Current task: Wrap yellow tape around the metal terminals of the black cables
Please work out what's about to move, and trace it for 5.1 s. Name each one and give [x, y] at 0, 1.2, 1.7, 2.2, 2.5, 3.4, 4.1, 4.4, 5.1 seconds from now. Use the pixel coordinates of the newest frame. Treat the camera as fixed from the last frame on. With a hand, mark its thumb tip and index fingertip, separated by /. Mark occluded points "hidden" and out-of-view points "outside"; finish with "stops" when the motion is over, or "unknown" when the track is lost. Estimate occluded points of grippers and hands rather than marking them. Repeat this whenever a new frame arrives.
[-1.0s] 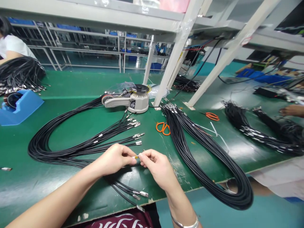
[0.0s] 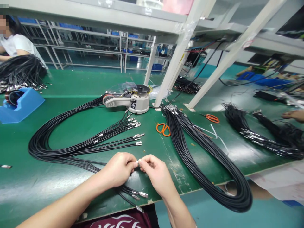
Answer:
black cable with metal terminal: hidden [136, 141] [133, 139] [130, 136] [130, 136] [133, 141] [134, 139] [131, 138] [132, 141]
piece of yellow tape: hidden hidden hidden hidden [141, 121] [134, 141] stops
left hand: [137, 162]/[137, 172] [133, 143]/[137, 143] unknown
right hand: [140, 159]/[141, 166] [142, 139]/[142, 145] [144, 93]/[141, 96] [135, 87]/[134, 89] [140, 116]/[139, 120] [134, 140]/[134, 148] [132, 140]/[132, 146] [137, 144]/[134, 141] [135, 143]/[134, 146]

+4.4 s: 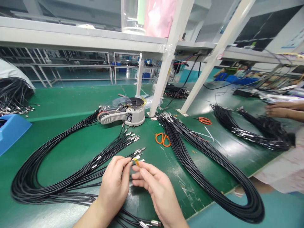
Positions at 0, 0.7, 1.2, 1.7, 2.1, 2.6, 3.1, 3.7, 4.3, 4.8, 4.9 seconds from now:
black cable with metal terminal: [133, 160] [135, 164] [136, 165] [135, 165] [135, 166] [135, 179] [147, 177] [142, 190] [147, 190] stops
piece of yellow tape: [137, 163] [138, 165] [138, 164] [137, 164] [137, 165] [137, 179] [148, 177] [150, 188] stops
left hand: [128, 164]/[132, 160] [131, 165]/[135, 168] [138, 164]/[134, 170] [137, 163]/[134, 171] [138, 166]/[134, 175] [138, 180]/[134, 190] [147, 178]/[149, 182] [134, 183]/[138, 180] [146, 189]/[147, 192] stops
right hand: [141, 167]/[136, 163] [138, 166]/[137, 170] [139, 166]/[137, 169] [138, 166]/[136, 168] [138, 166]/[137, 170] [138, 175]/[137, 178] [150, 174]/[153, 181] [154, 184]/[157, 194] stops

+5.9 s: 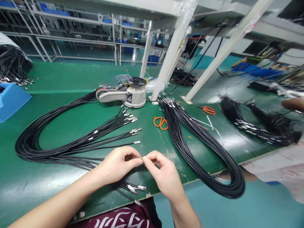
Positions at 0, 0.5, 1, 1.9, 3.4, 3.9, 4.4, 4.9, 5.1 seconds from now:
black cable with metal terminal: [139, 158] [134, 157] [134, 159] [132, 155] [127, 147] [124, 146] [124, 147] [124, 145] [124, 144]
piece of yellow tape: [142, 158] [139, 158] [138, 159] [141, 153] [128, 147] [124, 144] [125, 144] [123, 143] [124, 141]
white twist tie: [211, 126] [211, 126] [211, 126] [211, 126] [180, 119] [157, 138] [157, 141] stops
left hand: [140, 160]/[141, 161] [135, 156]/[137, 158] [133, 158]/[134, 163] [128, 171]/[125, 181] [130, 153]/[129, 153] [127, 150]/[130, 147] [128, 151]/[129, 149] [128, 150]/[125, 152] [126, 146]/[125, 142]
right hand: [144, 156]/[145, 163] [143, 155]/[145, 162] [143, 159]/[143, 166] [143, 149]/[145, 157] [168, 134]/[167, 136] [134, 150]/[132, 152] [132, 151]/[130, 153] [130, 152]/[127, 153] [132, 150]/[130, 154]

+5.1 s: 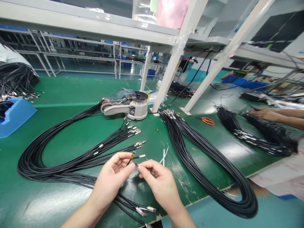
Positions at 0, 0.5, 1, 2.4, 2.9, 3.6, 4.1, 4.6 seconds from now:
white twist tie: [163, 157] [159, 166] [158, 164] [164, 163] [165, 164] [163, 162] [160, 160] [158, 157]
left hand: [135, 162]/[133, 157] [130, 165]/[132, 162] [128, 164]/[132, 165] [134, 161]/[132, 162] [132, 160]/[131, 166] [131, 160]/[130, 169] [130, 158]/[129, 168] [131, 158]/[128, 173]
right hand: [140, 166]/[138, 170] [135, 166]/[135, 173] [133, 162]/[133, 171] [134, 161]/[133, 166] [134, 161]/[133, 166] [133, 160]/[132, 166] stops

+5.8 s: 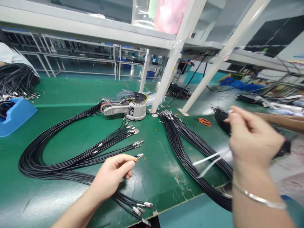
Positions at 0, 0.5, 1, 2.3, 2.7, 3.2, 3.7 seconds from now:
black cable with metal terminal: [133, 161] [141, 163] [142, 167] [143, 175] [144, 175] [144, 177] [144, 180]
piece of yellow tape: [136, 160] [143, 162] [144, 167] [147, 175] hidden hidden hidden
white twist tie: [216, 158] [204, 132] stops
left hand: [136, 161]/[138, 163] [138, 167]/[144, 165] [141, 167]/[143, 170] [142, 175]/[142, 181] [144, 174]/[143, 180] [145, 177]/[144, 186] [144, 178]/[143, 188]
right hand: [229, 115]/[226, 108] [175, 136]/[172, 139] [147, 164]/[146, 169] [148, 172]/[148, 178] [151, 173]/[150, 176] [149, 175]/[150, 181] [148, 178]/[148, 183]

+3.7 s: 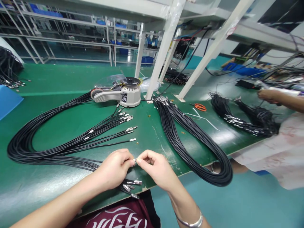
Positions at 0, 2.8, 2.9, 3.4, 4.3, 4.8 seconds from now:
black cable with metal terminal: hidden [123, 133] [122, 131] [127, 138] [129, 137] [126, 136]
piece of yellow tape: hidden hidden [140, 97] [129, 139] stops
left hand: [134, 159]/[134, 168] [122, 136]/[125, 133] [121, 135]/[124, 132] [123, 142]/[128, 142] [122, 142]/[132, 137] [121, 140]/[127, 135]
right hand: [138, 159]/[138, 163] [139, 82]/[138, 85] [138, 97]/[137, 103] [130, 140]/[127, 145] [128, 138]/[127, 142] [133, 141]/[127, 139]

